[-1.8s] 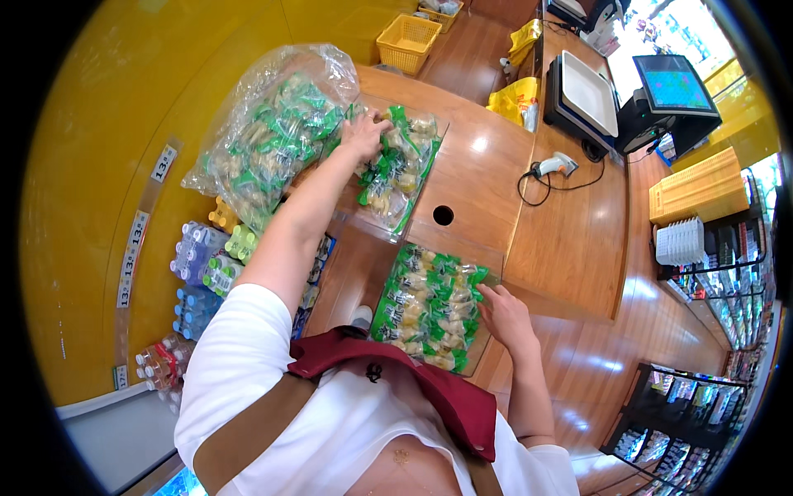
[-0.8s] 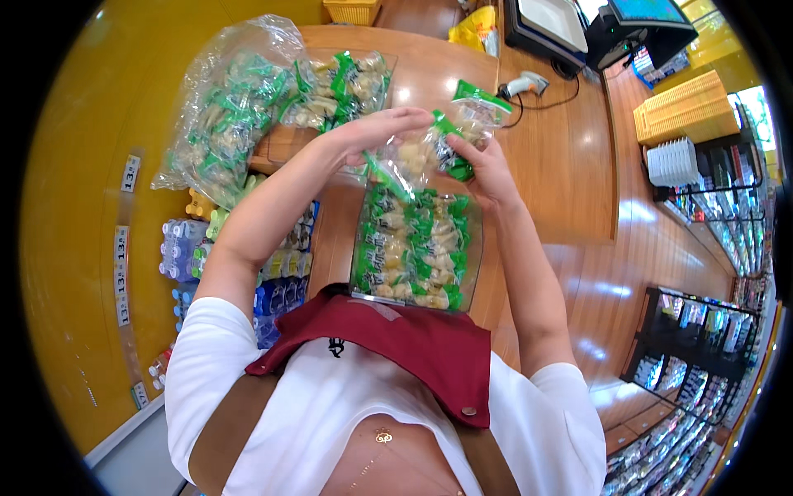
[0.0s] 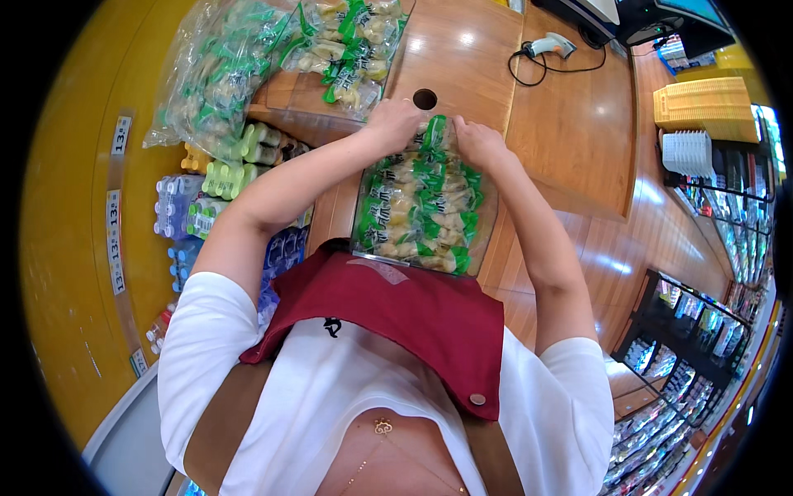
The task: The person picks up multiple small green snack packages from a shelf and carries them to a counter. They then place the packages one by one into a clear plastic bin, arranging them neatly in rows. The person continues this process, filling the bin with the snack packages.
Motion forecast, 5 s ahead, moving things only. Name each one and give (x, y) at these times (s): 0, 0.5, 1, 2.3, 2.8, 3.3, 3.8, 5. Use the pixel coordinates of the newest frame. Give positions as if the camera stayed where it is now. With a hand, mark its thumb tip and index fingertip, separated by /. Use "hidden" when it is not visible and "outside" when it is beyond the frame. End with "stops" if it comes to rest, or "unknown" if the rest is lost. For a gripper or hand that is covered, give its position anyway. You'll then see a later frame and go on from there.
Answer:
green snack package: (356, 97) (356, 97) (363, 104) (416, 137) (410, 131) hidden hidden hidden
green snack package: hidden hidden (315, 55) (315, 55) (320, 56) (453, 131) (448, 143) hidden
left hand: (406, 133)/(408, 118) (408, 125)/(420, 112) (347, 94)/(358, 77) (424, 110)/(419, 101) (317, 58)/(313, 54) (448, 140)/(459, 111) (418, 135)/(445, 97) (428, 174)/(414, 156)
right hand: (462, 140)/(461, 128) (465, 143)/(458, 109) (483, 156)/(490, 114) (455, 161)/(450, 125) (457, 160)/(452, 123) (468, 142)/(471, 132) (472, 152)/(470, 126) (475, 137)/(477, 121)

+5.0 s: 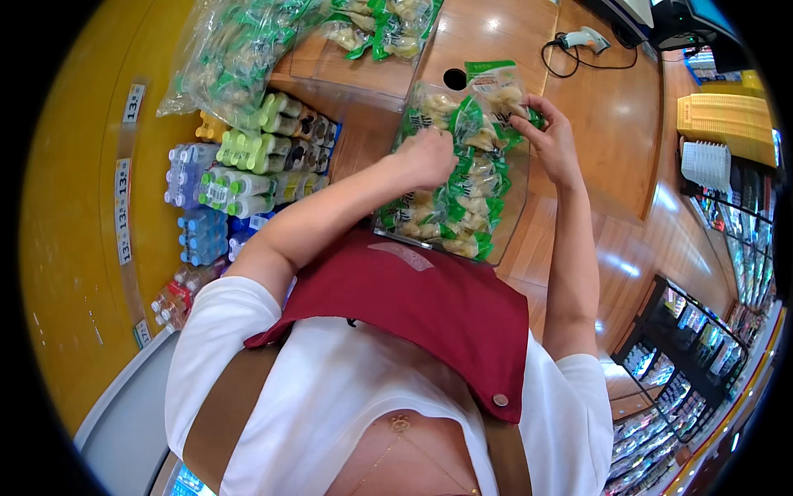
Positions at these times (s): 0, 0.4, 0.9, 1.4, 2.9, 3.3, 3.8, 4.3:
green snack package: (499, 94) (449, 106) (436, 116) (438, 135) hidden hidden hidden hidden
green snack package: hidden hidden hidden hidden (490, 28) (508, 135) (486, 134) (483, 141)
left hand: (457, 156)/(443, 135) (457, 169)/(441, 151) (457, 175)/(443, 158) (455, 186)/(444, 166) (436, 65)/(428, 45) (452, 121)/(470, 86) (465, 140)/(479, 109) (410, 19)/outside
right hand: (510, 122)/(512, 107) (468, 128)/(475, 110) (461, 133)/(467, 115) (460, 148)/(458, 132) (467, 84)/(485, 51) (513, 134)/(501, 106) (490, 149)/(487, 107) (479, 152)/(486, 102)

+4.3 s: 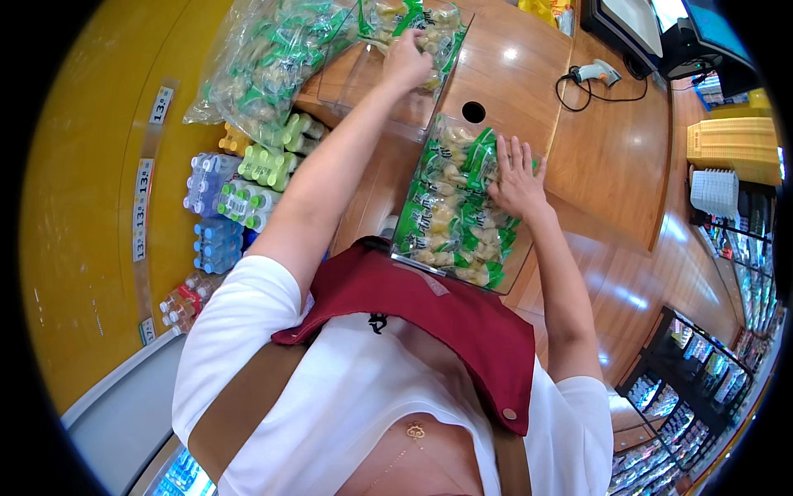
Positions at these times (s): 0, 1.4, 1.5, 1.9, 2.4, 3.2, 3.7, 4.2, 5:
green snack package: (424, 47) (505, 116) (473, 133) (459, 149) (461, 154) (461, 154) hidden hidden hidden
green snack package: hidden (424, 73) (424, 73) (424, 73) (429, 78) (399, 69) (465, 163) (457, 160) (465, 167)
green snack package: hidden hidden hidden hidden hidden hidden (429, 65) (427, 65) (505, 113)
left hand: (439, 52)/(426, 30) (456, 172)/(460, 164) (451, 174)/(454, 168) (445, 189)/(445, 180) (421, 76)/(414, 66) (390, 54)/(378, 46) (449, 126)/(453, 106) (399, 70)/(396, 61) (486, 80)/(484, 80)
right hand: (497, 184)/(505, 136) (526, 126)/(522, 118) (507, 140)/(504, 132) (483, 152)/(483, 147) (466, 165)/(470, 127) (521, 129)/(544, 96) (491, 168)/(485, 157) (483, 178)/(473, 155) (508, 147)/(523, 106)

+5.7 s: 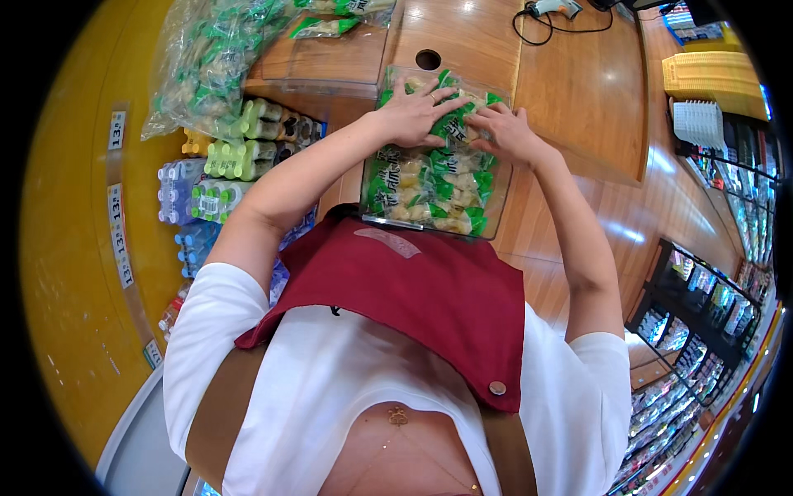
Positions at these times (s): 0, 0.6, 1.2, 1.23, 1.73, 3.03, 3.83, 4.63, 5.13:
green snack package: (325, 27) (325, 26) (392, 43) (391, 51) (410, 123) (420, 124) hidden hidden hidden
green snack package: hidden hidden hidden hidden hidden (481, 34) (468, 120) (468, 124) (470, 129)
left hand: (439, 145)/(466, 100) (331, 25)/(328, 32) (398, 50)/(393, 45) (418, 62)/(416, 57) (338, 51)/(346, 47) (451, 48)/(442, 46) (418, 152)/(459, 101) (449, 141)/(465, 100) (451, 145)/(476, 98)
right hand: (478, 146)/(467, 123) (498, 141)/(497, 94) (437, 102)/(437, 53) (437, 102)/(432, 59) (435, 131)/(435, 121) (495, 54)/(482, 43) (476, 153)/(479, 134) (468, 148)/(487, 114) (480, 158)/(490, 117)

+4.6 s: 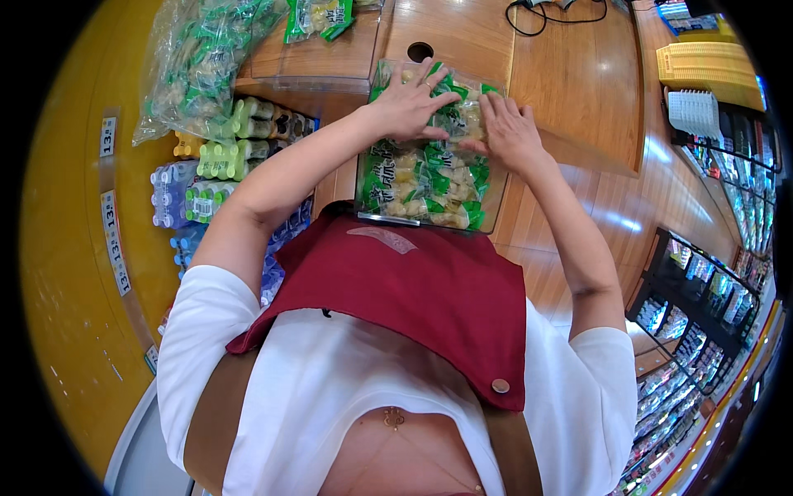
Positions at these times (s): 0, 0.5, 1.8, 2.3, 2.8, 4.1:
green snack package: (318, 17) (318, 17) (327, 1) (374, 21) (571, 61) (468, 129)
green snack package: hidden hidden hidden outside (414, 75) (410, 124)
left hand: (445, 134)/(460, 92) (447, 138)/(471, 89) (327, 11)/(328, 17) (335, 11)/(330, 3) (405, 99)/(411, 50) outside
right hand: (464, 141)/(482, 106) (476, 150)/(486, 109) (503, 124)/(509, 88) (462, 63)/(488, 13) (567, 64)/(576, 45) (490, 128)/(518, 84)

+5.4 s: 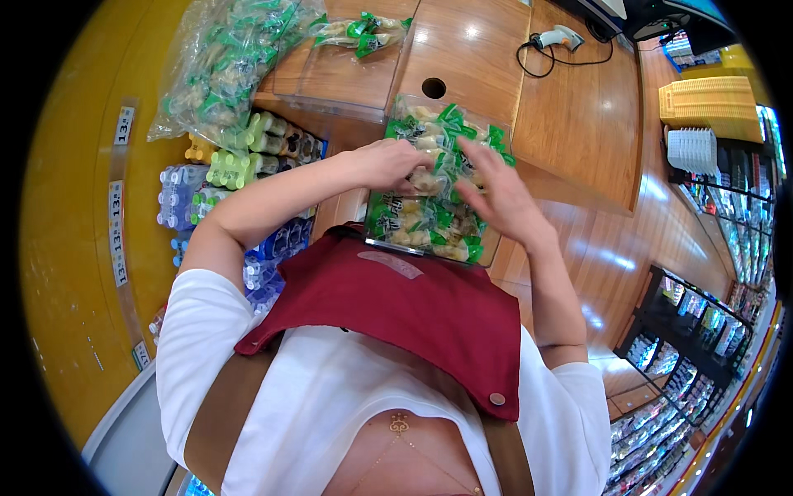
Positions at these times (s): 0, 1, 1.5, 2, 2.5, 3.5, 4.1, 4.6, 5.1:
green snack package: (382, 30) (387, 31) (396, 21) (467, 136) (416, 185) (412, 190) hidden hidden hidden
green snack package: hidden hidden hidden (552, 145) (465, 194) (459, 193) hidden hidden hidden
green snack package: (337, 30) (337, 30) (337, 30) (337, 30) (337, 30) (337, 30) (335, 41) (386, 71) (446, 178)
green snack package: hidden hidden hidden hidden hidden hidden hidden (413, 56) (562, 171)
left hand: (410, 191)/(426, 167) (386, 51)/(391, 22) (411, 42)/(411, 25) (453, 125)/(458, 108) (415, 186)/(429, 165) (422, 147)/(437, 122) (332, 47)/(337, 27) (405, 72)/(413, 53) (436, 196)/(449, 166)
right hand: (462, 187)/(467, 137) (475, 182)/(493, 142) (471, 140)/(493, 104) (560, 166)/(570, 144) (478, 214)/(468, 175) (442, 212)/(454, 160) (475, 205)/(500, 161) (475, 157)/(519, 85) (564, 201)/(573, 174)

